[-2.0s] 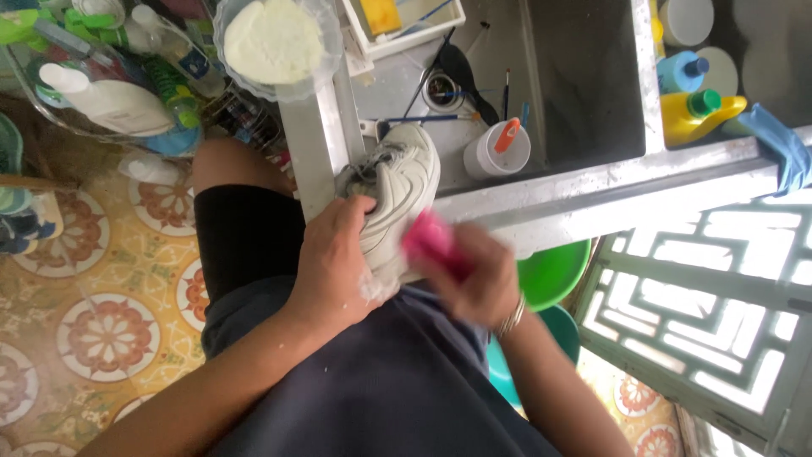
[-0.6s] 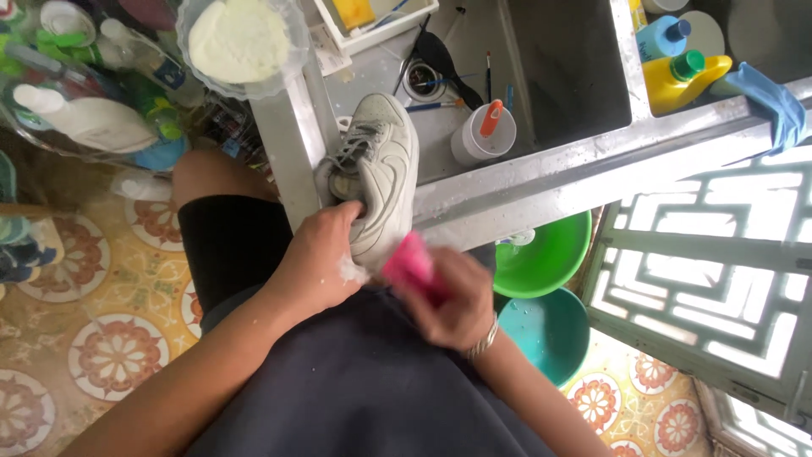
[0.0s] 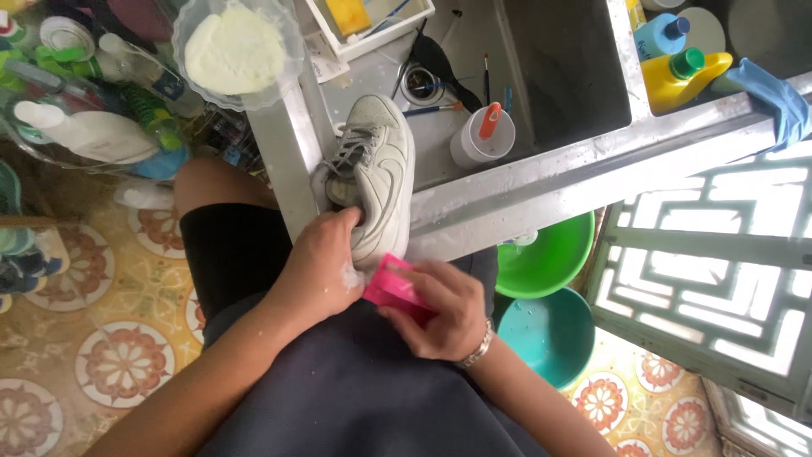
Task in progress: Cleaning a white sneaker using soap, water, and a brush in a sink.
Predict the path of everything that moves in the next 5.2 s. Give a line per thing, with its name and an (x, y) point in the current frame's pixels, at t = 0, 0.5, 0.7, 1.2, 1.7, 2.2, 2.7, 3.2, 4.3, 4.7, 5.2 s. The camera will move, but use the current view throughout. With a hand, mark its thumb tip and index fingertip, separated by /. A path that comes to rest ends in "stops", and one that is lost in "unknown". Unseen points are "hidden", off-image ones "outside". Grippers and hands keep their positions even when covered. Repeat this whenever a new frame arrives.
white sneaker with grey laces: (374, 178) (367, 181) (368, 191) (368, 216) (367, 222) (363, 216) (381, 183) (394, 158) (414, 72) (423, 58) (446, 53)
pink scrub brush: (400, 288) (415, 236) (406, 252) (432, 217) (435, 213) (408, 246) (405, 119) stops
left hand: (371, 270)/(357, 212) (373, 283)/(353, 226) (374, 291)/(351, 237) (353, 275)/(332, 261) (343, 278)/(333, 257) (344, 275)/(334, 257) unknown
right hand: (399, 282)/(416, 263) (397, 257)/(415, 245) (398, 264)/(408, 238) (414, 230)/(433, 216) (425, 222)/(442, 203) (414, 240)/(426, 212) (465, 38)/(469, 4) outside (445, 46)/(427, 39) (459, 40)/(441, 30) (472, 26)/(464, 22)

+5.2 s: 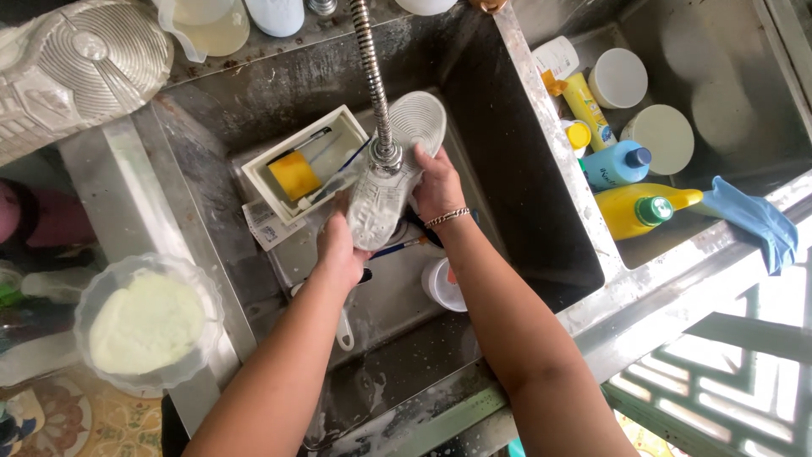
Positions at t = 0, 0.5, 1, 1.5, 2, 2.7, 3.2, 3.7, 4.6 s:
white sneaker with grey laces: (395, 171) (416, 156) (428, 154) (389, 196) (366, 284) outside outside outside outside
pink scrub brush: (371, 203) (371, 203) (371, 203) (371, 203) (371, 203) (362, 199) (356, 203) (383, 414) outside
left hand: (339, 194)/(361, 194) (357, 191)/(366, 188) (360, 191)/(371, 184) (347, 223)/(364, 229) (329, 215)/(339, 207) outside/(242, 369) (200, 453)/(250, 413) outside/(312, 425) outside/(311, 430)
right hand: (417, 147)/(410, 135) (447, 134)/(446, 126) (467, 128)/(451, 118) (418, 157)/(406, 149) (369, 210)/(346, 213) (341, 230)/(365, 197) (344, 250)/(365, 201) outside outside

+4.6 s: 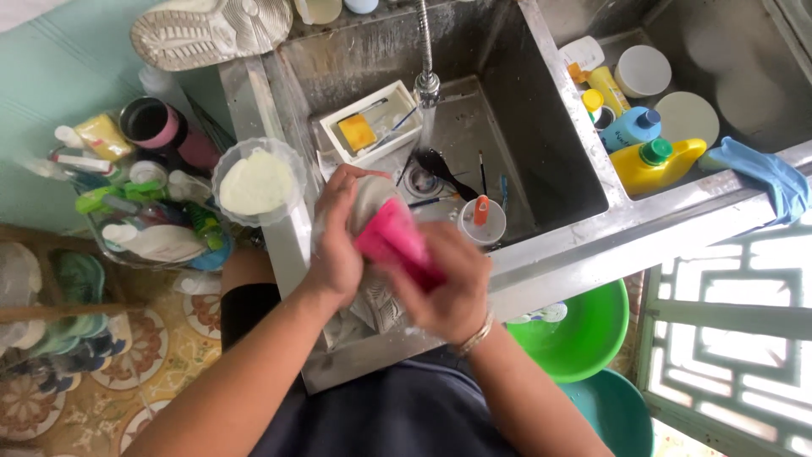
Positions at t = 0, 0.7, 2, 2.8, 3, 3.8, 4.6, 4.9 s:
white sneaker with grey laces: (370, 260) (378, 252) (391, 234) (412, 159) (412, 151) (492, 151) (397, 254) (372, 289)
pink scrub brush: (397, 244) (430, 202) stops
orange-handled brush: (481, 211) (481, 211) (481, 211) (481, 211) (481, 211) (481, 211) (471, 218) (468, 221)
left hand: (348, 182)/(378, 181) (348, 182)/(379, 179) (385, 145)/(416, 159) (405, 80)/(404, 74) (424, 17)/outside (391, 156)/(371, 157) (368, 297)/(355, 276) (348, 332)/(338, 304)
right hand: (394, 240)/(416, 220) (392, 231)/(415, 215) (429, 203)/(444, 182) (415, 138)/(426, 128) (419, 129)/(429, 124) (527, 125)/(519, 123) (466, 212)/(464, 190) (467, 211)/(471, 200)

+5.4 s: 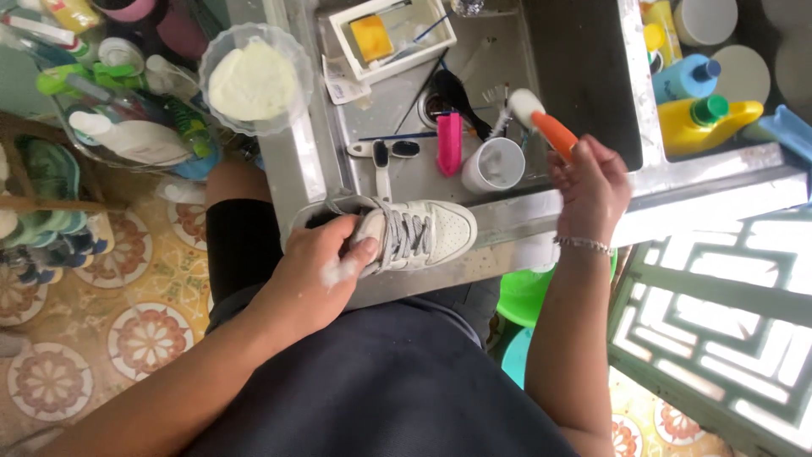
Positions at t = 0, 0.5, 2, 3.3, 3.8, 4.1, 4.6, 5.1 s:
white sneaker with grey laces: (391, 236) (404, 237) (385, 229) (379, 229) (376, 233) (371, 243) (368, 240) (379, 236)
orange-handled brush: (546, 124) (499, 171) (400, 129) stops
left hand: (378, 244)/(364, 240) (366, 235)/(386, 230) (368, 268)/(389, 231) (384, 246)/(396, 230) (368, 244)/(373, 227) (376, 254)/(381, 245) (381, 252)/(383, 242) (383, 250)/(381, 226)
right hand: (579, 146)/(579, 137) (485, 202)/(512, 166) (382, 271)/(395, 262) (453, 225)/(472, 256) (393, 231)/(399, 209) (399, 216)/(401, 219) (431, 181)/(395, 207) (495, 117)/(474, 112)

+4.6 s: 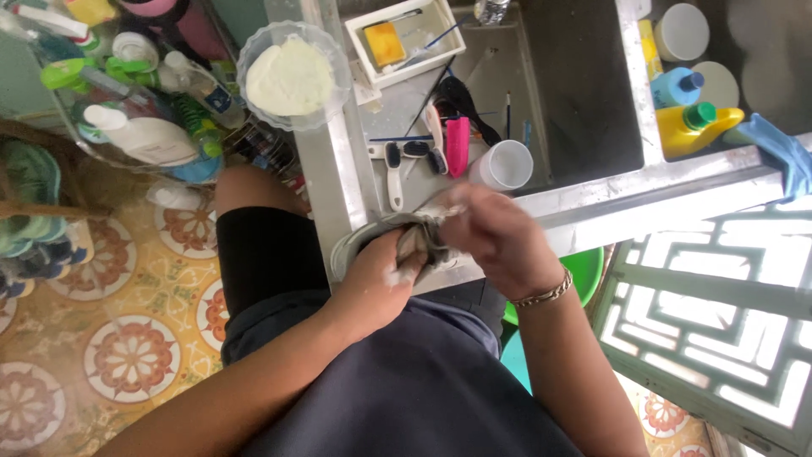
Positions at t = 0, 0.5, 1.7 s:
right hand: (484, 185)/(449, 209) (540, 124)/(521, 119) (409, 223)/(410, 216)

